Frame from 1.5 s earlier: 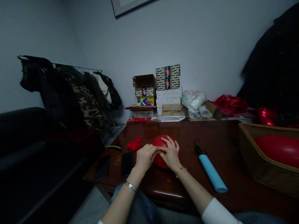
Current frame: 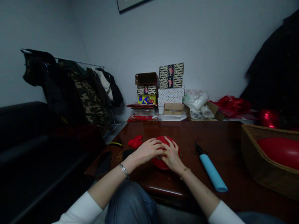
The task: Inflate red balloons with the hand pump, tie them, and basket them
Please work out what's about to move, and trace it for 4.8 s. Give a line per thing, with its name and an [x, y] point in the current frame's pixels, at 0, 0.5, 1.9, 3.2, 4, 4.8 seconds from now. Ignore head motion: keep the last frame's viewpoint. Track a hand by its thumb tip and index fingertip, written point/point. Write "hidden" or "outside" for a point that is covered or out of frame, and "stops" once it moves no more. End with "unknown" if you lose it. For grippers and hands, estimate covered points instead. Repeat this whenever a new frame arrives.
left hand: [161, 156]/[166, 155] [161, 156]/[161, 154] [164, 156]/[160, 143] [162, 153]/[166, 153] [160, 148]/[163, 146] [160, 146]/[161, 147]
right hand: [160, 155]/[157, 156] [160, 155]/[158, 157] [166, 152]/[161, 148] [170, 149]/[165, 151] [169, 144]/[165, 138] [164, 145]/[168, 135]

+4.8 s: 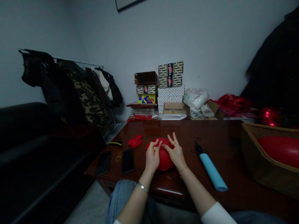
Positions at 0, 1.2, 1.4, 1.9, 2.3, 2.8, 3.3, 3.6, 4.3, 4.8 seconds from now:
left hand: [159, 146]/[160, 147] [161, 155]/[164, 154] [162, 155]/[166, 155] [159, 158]/[164, 160] [158, 156]/[163, 158] [156, 153]/[158, 153] [154, 149]/[160, 148] [161, 152]/[159, 144] [162, 150]/[164, 148] [163, 151]/[169, 144]
right hand: [164, 144]/[167, 135] [159, 155]/[160, 155] [159, 155]/[161, 156] [161, 156]/[161, 158] [161, 154]/[159, 154] [161, 155]/[160, 155] [162, 149]/[160, 148] [163, 150]/[160, 147] [167, 153]/[163, 147] [166, 151]/[165, 148]

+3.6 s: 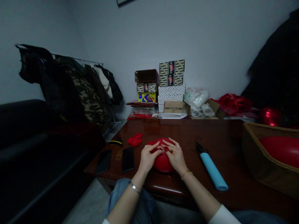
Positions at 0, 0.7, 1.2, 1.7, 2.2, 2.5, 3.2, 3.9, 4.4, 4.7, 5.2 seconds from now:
inflated red balloon: [162, 156] [163, 154] [166, 159] [167, 160] [167, 160] [168, 160] [166, 161] [168, 161] [166, 157] [167, 154] [178, 145]
left hand: [162, 151]/[160, 143] [163, 149]/[165, 147] [164, 150]/[170, 143] [164, 150]/[168, 148] [165, 150]/[173, 146] [165, 148]/[166, 146] [163, 146]/[165, 145] [171, 154]/[169, 149] [162, 145]/[163, 143] [162, 141]/[163, 140] [175, 141]/[175, 134]
right hand: [164, 149]/[160, 146] [168, 152]/[164, 146] [167, 150]/[166, 147] [170, 148]/[168, 148] [170, 149]/[168, 149] [174, 147]/[171, 148] [169, 151]/[167, 146] [170, 146]/[168, 147] [166, 164]/[172, 141] [165, 165]/[173, 140] [177, 157]/[185, 136]

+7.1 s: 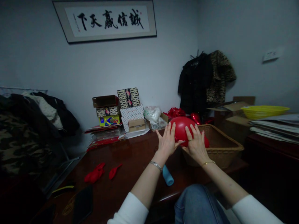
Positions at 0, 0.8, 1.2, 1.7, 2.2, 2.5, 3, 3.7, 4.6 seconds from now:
inflated red balloon: [182, 131] [213, 131] [219, 130] [216, 131] [206, 120] [218, 131] [215, 132] [216, 135] [216, 135]
left hand: [182, 141]/[176, 123] [210, 142]/[204, 125] [215, 142]/[207, 126] [214, 142]/[207, 128] [210, 143]/[203, 131] [208, 142]/[200, 130] unknown
right hand: [183, 143]/[187, 128] [208, 143]/[215, 128] [213, 141]/[221, 125] [211, 141]/[219, 126] [213, 141]/[220, 128] [218, 137]/[226, 125] [212, 136]/[219, 126] [192, 139]/[198, 127] [143, 163]/[144, 151]

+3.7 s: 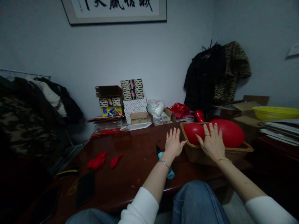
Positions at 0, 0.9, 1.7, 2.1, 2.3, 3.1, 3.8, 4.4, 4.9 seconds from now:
blue hand pump: [165, 164] [165, 164] [165, 164] [165, 164] [165, 164] [165, 164] [163, 164] [155, 167] [153, 167]
left hand: [186, 141]/[179, 129] [128, 158]/[123, 150] unknown
right hand: [198, 136]/[206, 124] [145, 155]/[146, 144] unknown

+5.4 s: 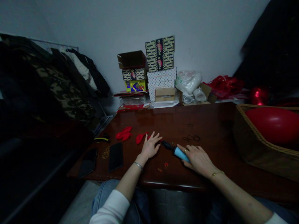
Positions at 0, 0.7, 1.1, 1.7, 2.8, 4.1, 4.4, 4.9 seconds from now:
blue hand pump: [184, 156] [181, 155] [177, 157] [168, 158] [172, 181] [171, 179] [174, 182] [162, 167]
small limp red balloon: hidden [153, 139] [149, 137] [144, 135] [143, 127] [138, 132] [140, 132] [143, 131]
left hand: [160, 144]/[162, 138] [156, 133]/[162, 134] [154, 132]/[160, 134] [148, 131]/[154, 135] [147, 130]/[151, 135] [148, 131]/[150, 136] [150, 132]/[152, 137] [153, 134]/[155, 139]
right hand: [185, 159]/[178, 146] [181, 157]/[175, 144] [177, 158]/[173, 144] [172, 162]/[169, 148] [181, 182]/[176, 164] [180, 181]/[176, 162] [183, 183]/[178, 165] [171, 168]/[169, 153]

